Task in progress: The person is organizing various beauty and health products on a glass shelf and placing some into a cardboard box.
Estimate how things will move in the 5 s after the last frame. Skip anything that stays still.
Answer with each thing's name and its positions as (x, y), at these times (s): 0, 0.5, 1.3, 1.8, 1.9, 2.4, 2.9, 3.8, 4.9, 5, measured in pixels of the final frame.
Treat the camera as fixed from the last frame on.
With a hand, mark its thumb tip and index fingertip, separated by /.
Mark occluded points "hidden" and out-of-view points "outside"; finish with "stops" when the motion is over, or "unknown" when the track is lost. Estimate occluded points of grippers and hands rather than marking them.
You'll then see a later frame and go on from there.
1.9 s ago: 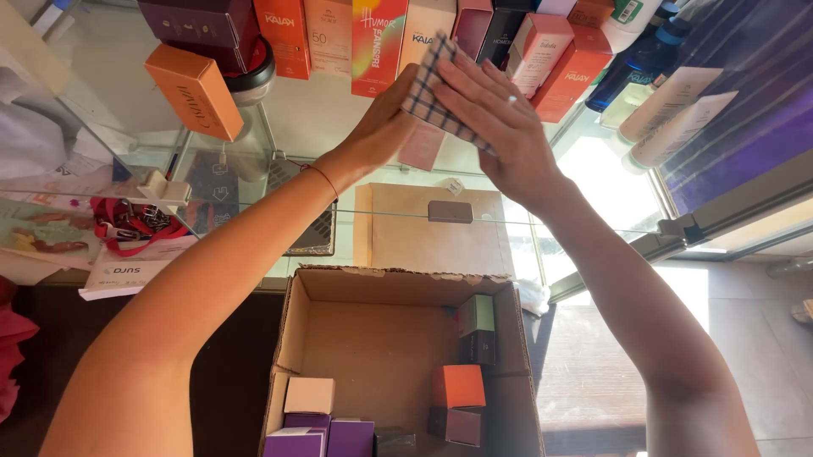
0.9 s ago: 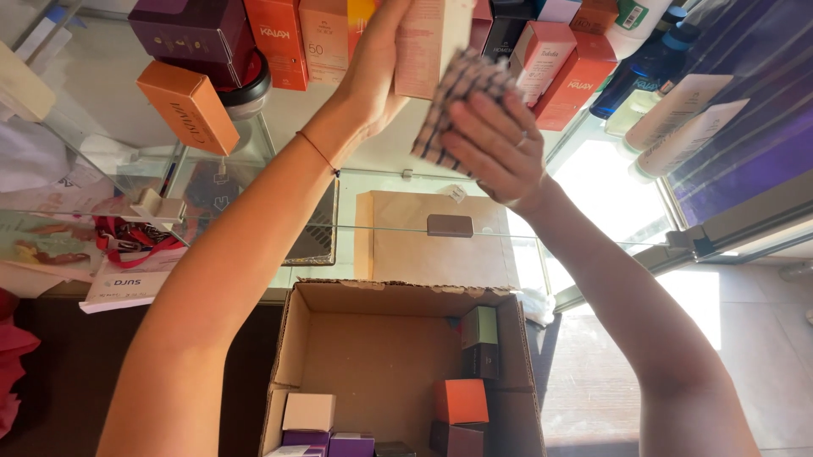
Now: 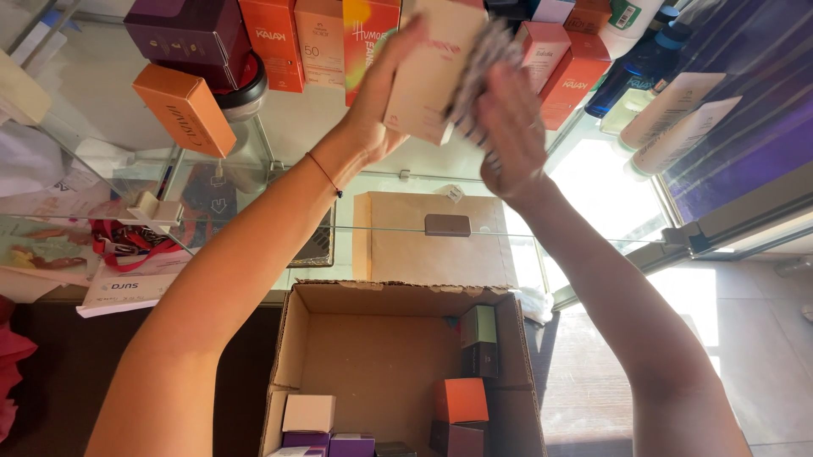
checkered cloth: (480, 83) (456, 101) (496, 33) (468, 150) (467, 151) (449, 117) (446, 123) (440, 121) (441, 137) (441, 137)
cream Humor perfume box: (433, 70) (449, 76) (466, 80) (470, 81) (470, 81) (323, 40) (313, 41) (323, 60) stops
left hand: (419, 23)/(457, 43) (436, 34)/(475, 69) (491, 116)/(465, 21) (486, 120)/(465, 30) (488, 120)/(467, 29) (362, 47)/outside (356, 66)/(274, 13) (294, 72)/(284, 21) (394, 120)/(394, 98) (390, 118)/(387, 85)
right hand: (491, 150)/(480, 101) (454, 129)/(446, 108) (502, 106)/(481, 99) (474, 93)/(451, 85) (474, 94)/(450, 87) (494, 74)/(483, 79) (490, 79)/(478, 83) (478, 85)/(456, 92) (466, 99)/(456, 95) (466, 99)/(456, 97)

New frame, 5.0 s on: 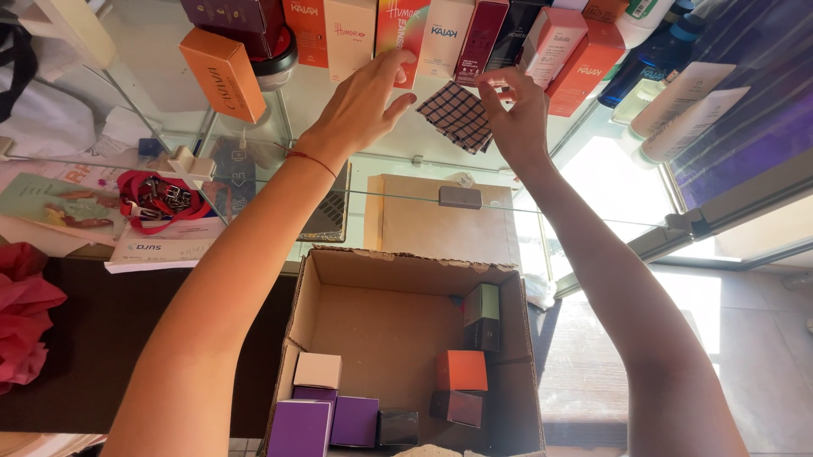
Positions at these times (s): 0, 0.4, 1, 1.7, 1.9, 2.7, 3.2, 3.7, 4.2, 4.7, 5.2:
checkered cloth: (457, 117) (457, 117) (457, 117) (457, 117) (457, 117) (516, 120) (549, 129) stops
purple deodorant carton: (301, 428) (301, 428) (301, 428) (338, 360) (420, 204) (435, 86) (437, 94) (436, 96) (439, 95) (436, 88) (431, 86)
left hand: (411, 98)/(410, 65) (409, 92)/(405, 61) (416, 74)/(409, 70) (414, 75)/(399, 69) (410, 67)/(400, 74) (441, 121)/(429, 43) (435, 119)/(453, 51) (456, 118)/(450, 60) (455, 120)/(455, 55) (453, 115)/(447, 52) (451, 115)/(443, 50)
right hand: (484, 82)/(475, 80) (485, 80)/(475, 80) (391, 331)/(382, 315) (351, 391)/(341, 326) (439, 222)/(445, 174) (485, 138)/(485, 125) (458, 95)/(458, 60) (463, 92)/(457, 64) (465, 89)/(456, 55) (486, 75)/(479, 38) (496, 84)/(458, 84)

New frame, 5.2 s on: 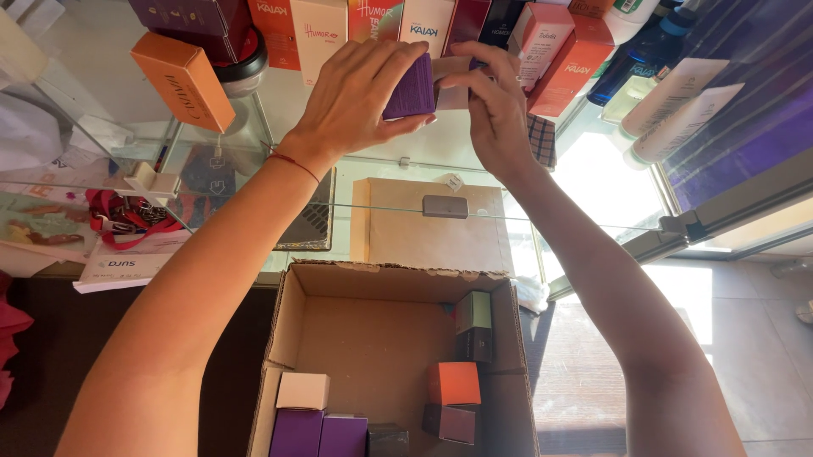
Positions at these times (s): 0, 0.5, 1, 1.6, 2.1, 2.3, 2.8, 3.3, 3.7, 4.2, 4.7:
checkered cloth: (539, 138) (539, 138) (539, 138) (539, 138) (539, 138) (539, 138) (503, 128) (514, 202) (548, 74) (468, 69) (475, 69)
purple deodorant carton: (413, 88) (412, 84) (420, 99) (416, 85) (391, 64) (388, 61) (336, 69) (318, 71) stops
white roll-on bottle with purple label: hidden hidden hidden (462, 77) (456, 112) (451, 118) (448, 119) (451, 120) (466, 78) (435, 80) (439, 73)
left hand: (435, 118)/(423, 50) (434, 113)/(422, 44) (434, 132)/(436, 63) (446, 118)/(430, 45) (390, 50)/outside (380, 59)/outside (342, 64)/(306, 8) (457, 160)/(439, 70) (477, 116)/(467, 62) (463, 103)/(454, 44) (465, 99)/(462, 37)
right hand: (480, 84)/(440, 85) (445, 89)/(433, 83) (433, 115)/(437, 78) (467, 85)/(473, 61) (462, 91)/(470, 81) (448, 101)/(460, 88) (489, 146)/(503, 123) (522, 231)/(522, 212) (536, 78)/(544, 52) (464, 85)/(472, 47) (469, 87)/(475, 56)

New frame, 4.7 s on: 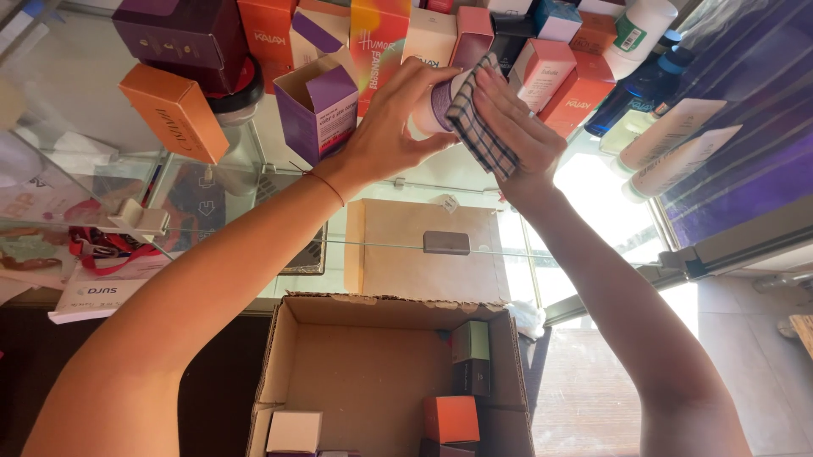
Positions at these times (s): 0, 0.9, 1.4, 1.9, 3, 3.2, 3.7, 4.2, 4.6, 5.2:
checkered cloth: (480, 117) (476, 124) (447, 151) (476, 116) (478, 116) (451, 138) (491, 109) (484, 91) (474, 170) (473, 180)
white roll-on bottle with purple label: (438, 107) (444, 105) (442, 72) (445, 91) (456, 78) (452, 60) (460, 84) (474, 136) (477, 138) (469, 118)
left hand: (464, 133)/(462, 72) (442, 84)/(460, 112) (427, 60)/(449, 76) (437, 69)/(470, 85) (439, 70)/(486, 88) (420, 53)/(464, 72) (463, 121)/(474, 106) (467, 164)/(482, 103) (472, 171)/(486, 104) (481, 153)/(459, 89)
right hand: (469, 122)/(476, 94) (459, 129)/(471, 97) (422, 156)/(421, 143) (464, 127)/(474, 91) (470, 138)/(478, 89) (445, 169)/(431, 125) (462, 136)/(498, 59) (511, 90)/(477, 97) (488, 98)/(467, 109) (479, 143)/(480, 70)

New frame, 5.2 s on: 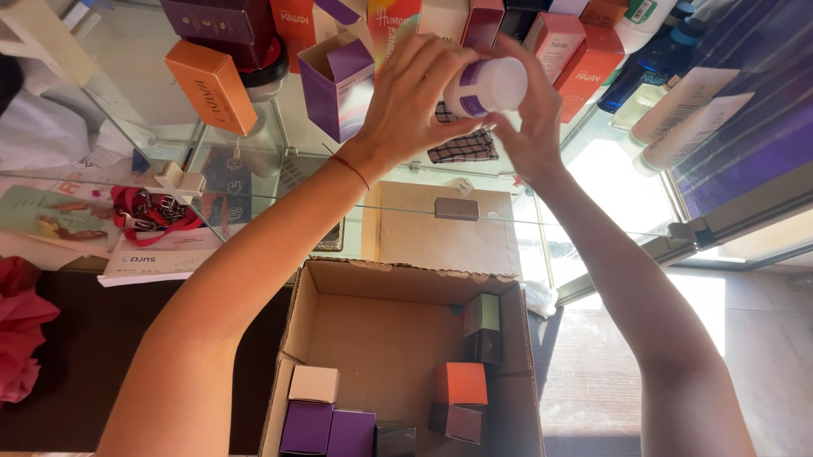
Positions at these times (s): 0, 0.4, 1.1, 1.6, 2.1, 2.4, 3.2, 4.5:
purple deodorant carton: (338, 86) (338, 86) (366, 111) (372, 107) (384, 96) (374, 104) (388, 110) (400, 110)
white roll-on bottle with purple label: (485, 88) (494, 84) (410, 71) (401, 71) hidden hidden hidden hidden
left hand: (496, 120)/(476, 59) (396, 88)/(353, 44) (385, 120)/(368, 62) (383, 123)/(370, 59) (377, 126)/(374, 67) (387, 120)/(370, 65) (399, 126)/(367, 75) (376, 108)/(386, 88)
right hand: (494, 109)/(497, 40) (465, 109)/(509, 53) (391, 99)/(437, 39) (378, 87)/(409, 39) (376, 93)/(376, 72) (390, 96)/(378, 83) (399, 90)/(388, 88) (417, 99)/(397, 85)

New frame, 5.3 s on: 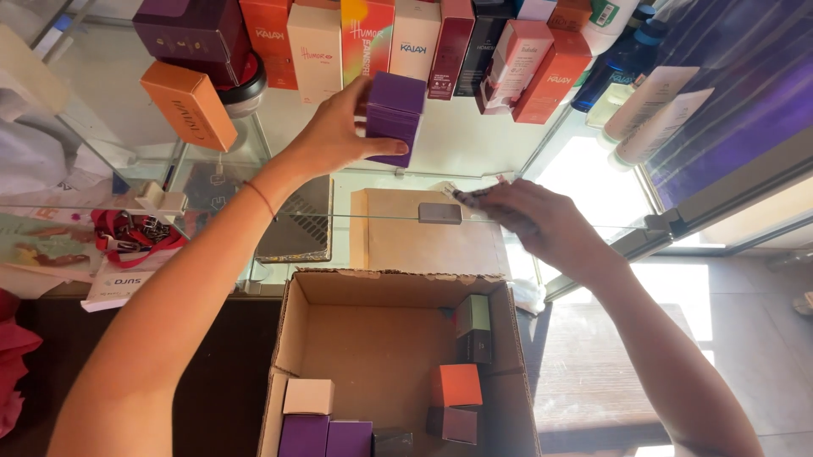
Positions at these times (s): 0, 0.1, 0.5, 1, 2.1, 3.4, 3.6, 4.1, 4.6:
checkered cloth: (476, 201) (511, 163) (450, 85) (469, 108) (428, 135) (449, 107) (458, 97) (480, 77) (473, 104)
purple deodorant carton: (394, 118) (418, 115) (425, 99) (430, 101) (440, 72) (458, 56) (444, 66) (442, 84) (436, 73)
left hand: (407, 151)/(396, 91) (427, 153)/(417, 82) (454, 137)/(444, 73) (449, 125)/(438, 77) (409, 45)/(462, 79) (418, 58)/(460, 69) (419, 60)/(457, 64) (449, 121)/(450, 78) (448, 117)/(423, 59)
right hand: (494, 215)/(478, 200) (527, 163)/(513, 154) (435, 112)/(443, 55) (459, 115)/(453, 98) (417, 163)/(405, 154) (445, 137)/(429, 109) (454, 127)/(443, 90) (472, 106)/(476, 55) (463, 118)/(453, 70)

